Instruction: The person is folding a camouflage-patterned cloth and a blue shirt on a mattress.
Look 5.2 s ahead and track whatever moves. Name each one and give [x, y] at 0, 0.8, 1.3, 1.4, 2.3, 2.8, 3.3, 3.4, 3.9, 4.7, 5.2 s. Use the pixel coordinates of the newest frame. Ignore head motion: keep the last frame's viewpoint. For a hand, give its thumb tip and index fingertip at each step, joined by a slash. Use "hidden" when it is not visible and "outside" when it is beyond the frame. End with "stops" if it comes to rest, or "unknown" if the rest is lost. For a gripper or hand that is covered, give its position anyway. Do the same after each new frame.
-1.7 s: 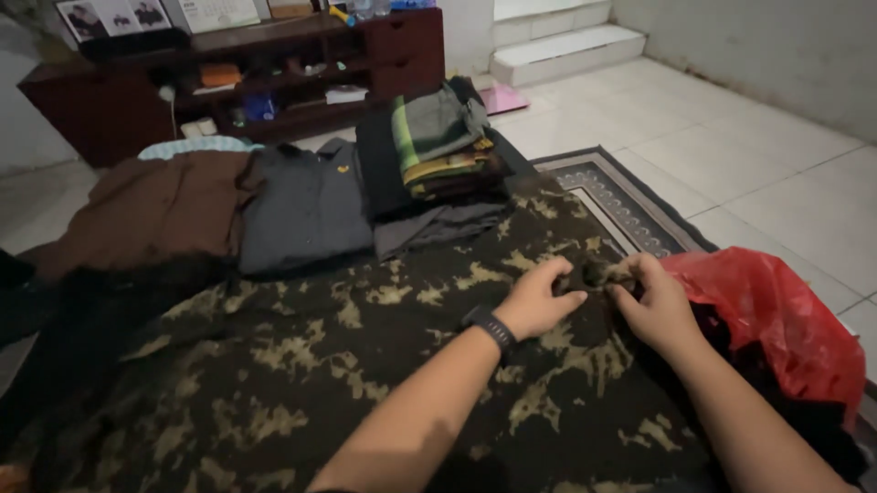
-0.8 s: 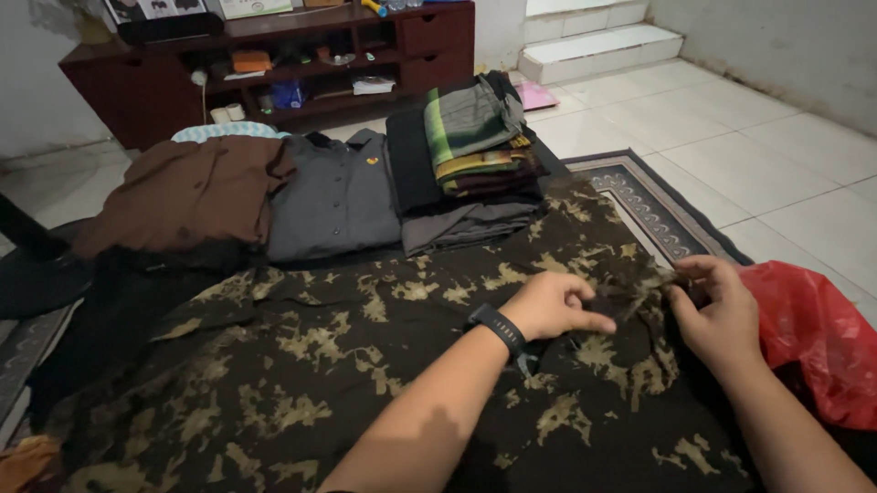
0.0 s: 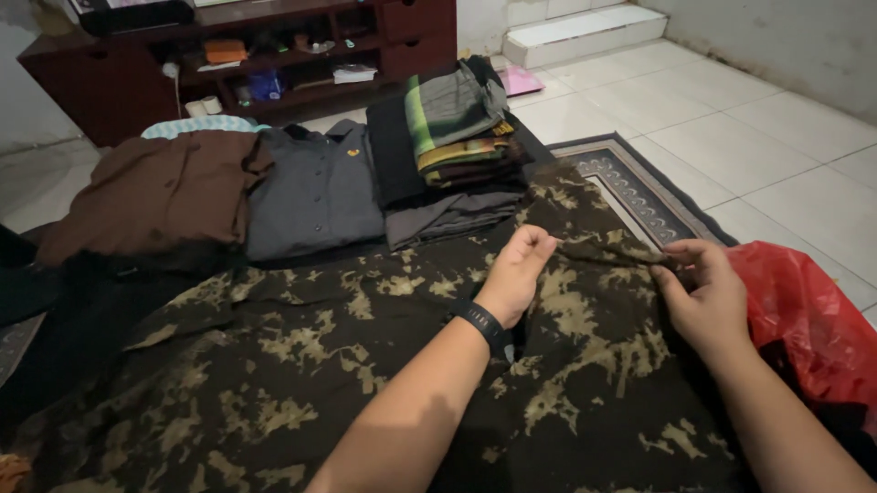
camouflage-patterned cloth: [391, 349] [406, 342] [390, 344] [387, 345] [386, 346] [397, 348] [480, 363] [429, 311] [453, 316] [437, 354] [379, 321]
left hand: [552, 242]/[552, 247] [549, 250]/[546, 249] [542, 311]/[533, 294] [553, 284]/[550, 275] [532, 314]/[528, 274] [513, 295]/[528, 286] [514, 330]/[523, 328] [528, 366]/[542, 350] [573, 461]/[582, 445] [403, 353]/[404, 332] [257, 297]/[258, 273]
right hand: [656, 268]/[672, 249] [665, 271]/[678, 250] [651, 277]/[660, 258] [649, 276]/[650, 265] [666, 286]/[671, 253] [631, 415]/[615, 391] [621, 470]/[594, 456] [629, 474]/[594, 460] [736, 416]/[709, 374] [706, 272]/[689, 233] [540, 216]/[515, 187]

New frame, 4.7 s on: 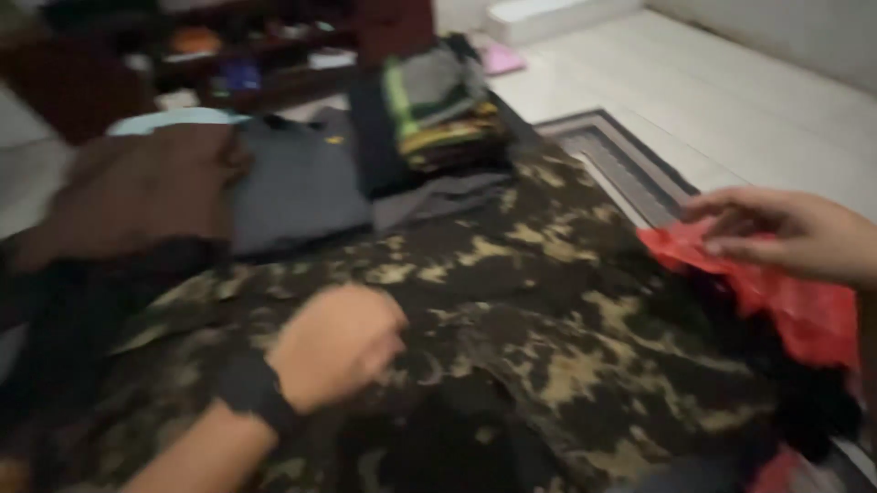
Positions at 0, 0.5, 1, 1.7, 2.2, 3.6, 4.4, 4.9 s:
camouflage-patterned cloth: [425, 356] [369, 321] [385, 341] [382, 333] [389, 332] [451, 412] [374, 378] [367, 390]
left hand: [389, 356]/[389, 335] [243, 304]/[241, 279] [134, 308]/[128, 288] [92, 290]/[62, 299] [47, 278]/[32, 283] [134, 433]/[113, 423] [19, 410]/outside outside
right hand: [703, 255]/[684, 214] [532, 203]/[504, 174] [554, 201]/[555, 181] [558, 192]/[551, 167] [578, 179]/[580, 152] [663, 277]/[678, 277] [602, 182]/[620, 188] [586, 194]/[605, 194]

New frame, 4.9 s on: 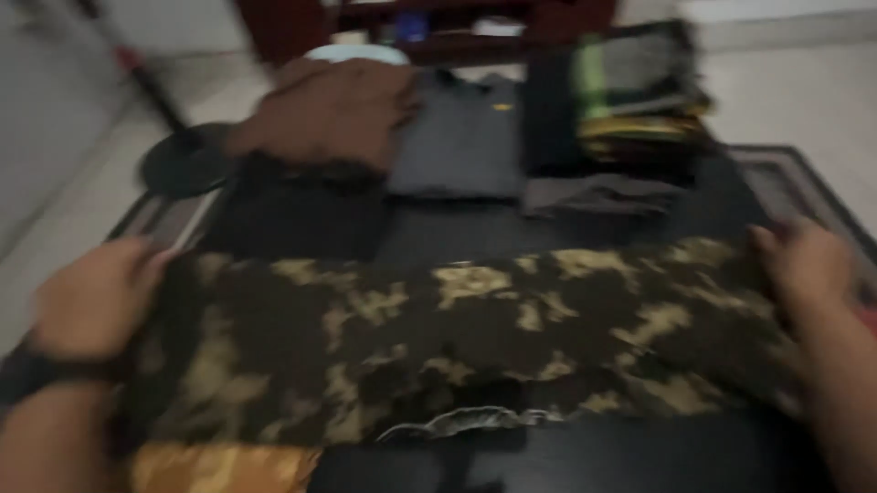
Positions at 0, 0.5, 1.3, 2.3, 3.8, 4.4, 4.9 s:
camouflage-patterned cloth: [452, 340] [484, 341] [487, 318] [483, 316] [464, 303] [441, 297] [443, 304]
left hand: [165, 260]/[153, 257] [201, 262]/[188, 254] [398, 352]/[399, 275] [561, 323]/[569, 277] [618, 254]/[615, 251] [611, 222]/[599, 224] [613, 233]/[607, 219]
right hand: [758, 230]/[784, 237] [779, 213]/[778, 214] [766, 349]/[773, 297] [606, 364]/[589, 339] [786, 247]/[780, 238] [786, 244]/[781, 233] [787, 234]/[782, 207]

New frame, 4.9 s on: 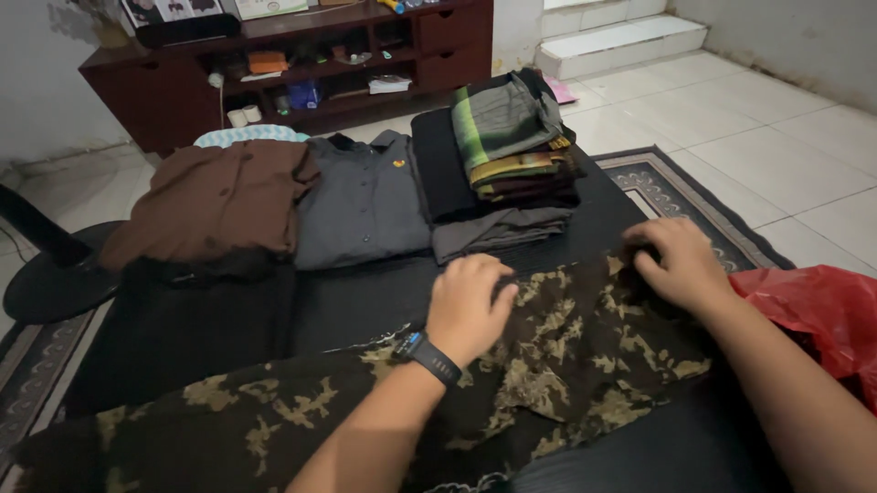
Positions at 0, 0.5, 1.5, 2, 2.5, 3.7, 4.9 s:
camouflage-patterned cloth: [370, 394] [380, 399] [423, 407] [418, 401] [433, 402] [494, 392] [500, 382]
left hand: [509, 288]/[501, 276] [530, 322]/[526, 284] [83, 471]/[7, 488] outside outside/[95, 465] [366, 402]/[348, 353] [401, 422]/[382, 350]
right hand: [641, 256]/[631, 235] [531, 412]/[534, 391] [466, 451]/[410, 377] outside/[293, 485] outside/[299, 476] [415, 412]/[385, 317] [491, 351]/[498, 297]

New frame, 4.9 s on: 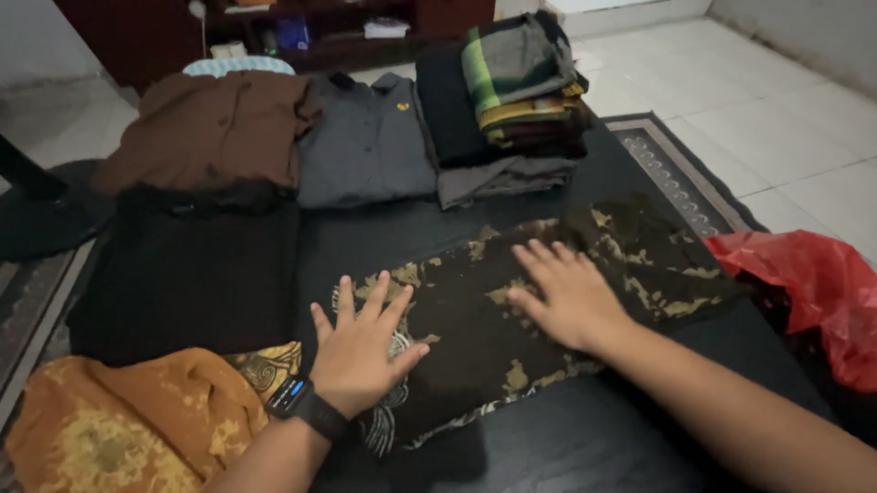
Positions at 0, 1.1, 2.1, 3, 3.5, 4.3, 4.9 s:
camouflage-patterned cloth: [521, 322] [526, 320] [454, 338] [470, 325] [453, 321] [365, 414] [136, 475]
left hand: [425, 352]/[408, 286] [407, 334]/[358, 267] [463, 255]/[393, 224] [551, 402]/[521, 296] [510, 319]/[505, 284] [241, 372]/[277, 376] outside
right hand: [513, 294]/[522, 244] [506, 278]/[506, 235] [496, 273]/[452, 291] [546, 276]/[525, 254] [554, 227]/[541, 221] [494, 316]/[425, 357] [185, 460]/[192, 408]

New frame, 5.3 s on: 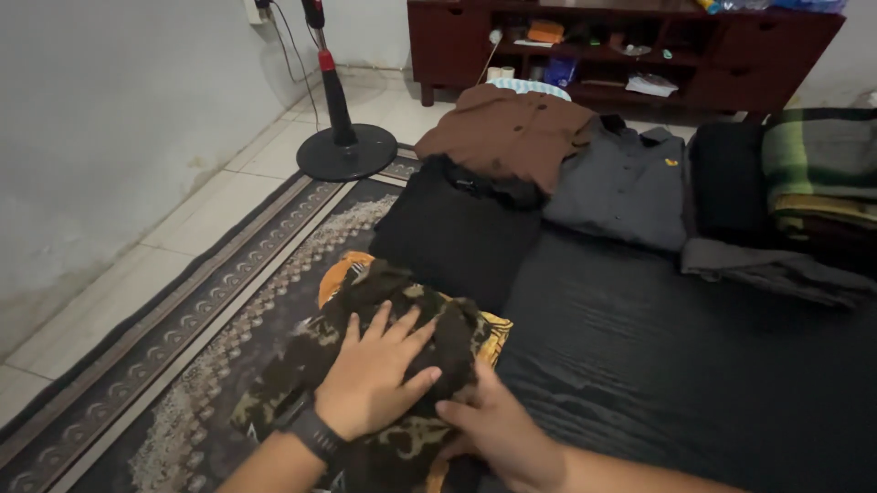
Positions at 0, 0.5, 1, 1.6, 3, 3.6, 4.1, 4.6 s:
camouflage-patterned cloth: [370, 370] [396, 359] [396, 359] [396, 359] hidden hidden hidden hidden
left hand: [435, 377]/[434, 316] [454, 363]/[445, 313] [490, 359]/[481, 302] [854, 411]/[838, 363] outside outside outside outside
right hand: [437, 398]/[451, 349] [439, 389]/[449, 316] [571, 411]/[563, 343] [876, 427]/outside outside outside outside outside

